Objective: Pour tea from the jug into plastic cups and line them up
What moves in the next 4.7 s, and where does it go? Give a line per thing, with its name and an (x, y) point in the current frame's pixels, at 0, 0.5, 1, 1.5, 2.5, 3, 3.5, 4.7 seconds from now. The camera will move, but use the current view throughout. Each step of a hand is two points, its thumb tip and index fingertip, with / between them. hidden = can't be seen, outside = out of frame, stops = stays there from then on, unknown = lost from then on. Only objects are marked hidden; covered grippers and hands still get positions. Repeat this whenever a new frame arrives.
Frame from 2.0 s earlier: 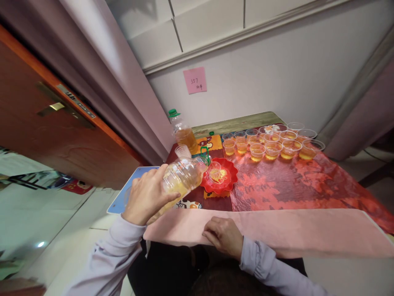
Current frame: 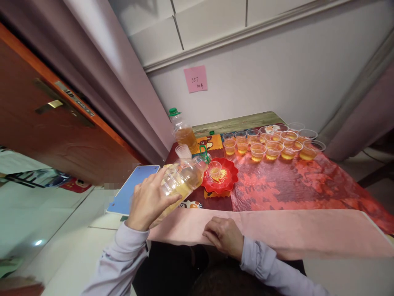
clear plastic tea jug with green handle: (179, 183) (166, 189) (164, 197) stops
clear plastic cup: (215, 171) (215, 171) (213, 171) (215, 173) (231, 153) (241, 154) stops
left hand: (180, 192)/(171, 167) (171, 201)/(149, 187) (171, 210)/(143, 198) (169, 208)/(141, 198) (168, 207)/(140, 197) (168, 206)/(141, 196) (169, 207)/(140, 196) (169, 211)/(140, 201)
right hand: (205, 233)/(206, 235) (206, 233)/(205, 236) (214, 176)/(216, 168) (208, 174)/(215, 160) (222, 155)/(231, 148) (236, 155)/(244, 148) (235, 153)/(245, 141) (215, 162)/(217, 155)

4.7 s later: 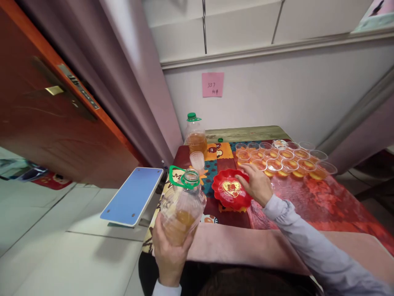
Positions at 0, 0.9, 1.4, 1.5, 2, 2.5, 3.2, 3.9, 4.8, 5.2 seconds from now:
clear plastic tea jug with green handle: (182, 210) (183, 210) (184, 209) (184, 210) (185, 204) (189, 203) (196, 207) (203, 196) stops
clear plastic cup: hidden (197, 159) (204, 147) (218, 156) (232, 186) (232, 185) stops
left hand: (190, 226)/(158, 214) (190, 227)/(157, 215) (190, 227)/(158, 214) (191, 226)/(159, 213) (196, 224)/(162, 208) (197, 222)/(165, 204) (197, 218)/(183, 190) (201, 210)/(191, 181) (199, 207)/(193, 179) (199, 206)/(193, 178)
right hand: (237, 175)/(238, 168) (199, 161)/(198, 162) (207, 150)/(207, 150) (221, 159)/(221, 160) (236, 189)/(233, 183) (235, 187)/(238, 172) (261, 198)/(257, 198) stops

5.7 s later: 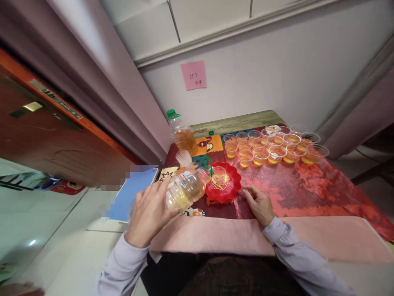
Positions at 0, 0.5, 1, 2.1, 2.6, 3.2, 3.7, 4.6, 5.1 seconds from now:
clear plastic tea jug with green handle: (182, 191) (181, 190) (181, 190) (181, 190) (181, 190) (181, 190) (183, 191) (178, 200) (178, 199)
left hand: (178, 205)/(171, 178) (177, 204)/(170, 177) (177, 203)/(170, 176) (176, 204)/(170, 177) (177, 205)/(170, 177) (177, 203)/(170, 177) (179, 205)/(171, 178) (180, 216)/(153, 204) (183, 215)/(154, 204)

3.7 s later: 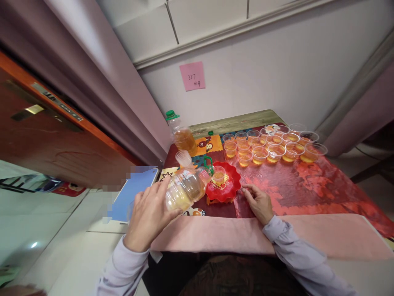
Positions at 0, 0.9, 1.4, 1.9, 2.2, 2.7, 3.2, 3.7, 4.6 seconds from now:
clear plastic tea jug with green handle: (182, 191) (178, 200) (178, 199) (178, 200) (179, 199) (180, 197) (179, 198) stops
clear plastic cup: (219, 175) (219, 175) (219, 175) (219, 175) (219, 175) (219, 175) (219, 175) (226, 154) (230, 156)
left hand: (178, 204)/(170, 178) (180, 215)/(153, 204) (183, 214)/(154, 204) stops
right hand: (243, 189)/(242, 188) (243, 189)/(243, 186) (238, 192)/(238, 185) (237, 196)/(236, 194) (237, 196)/(235, 197) (230, 184)/(231, 180) (212, 184)/(216, 170) (219, 158)/(227, 152) (223, 159)/(232, 150)

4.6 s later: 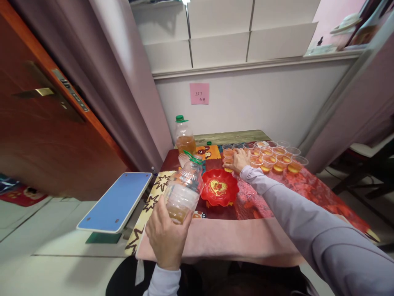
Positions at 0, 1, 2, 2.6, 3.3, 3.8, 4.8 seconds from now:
clear plastic tea jug with green handle: (184, 192) (183, 193) (181, 197) (178, 203) (177, 203) (179, 197) (188, 203)
clear plastic cup: hidden hidden hidden hidden (189, 150) (217, 181) (218, 180)
left hand: (191, 207)/(161, 195) (190, 208)/(159, 196) (189, 212)/(156, 200) (185, 217)/(150, 209) (184, 218)/(151, 208) (186, 215)/(151, 204) (186, 212)/(174, 183)
right hand: (223, 165)/(231, 157) (235, 186)/(238, 184) (221, 170)/(220, 169) unknown

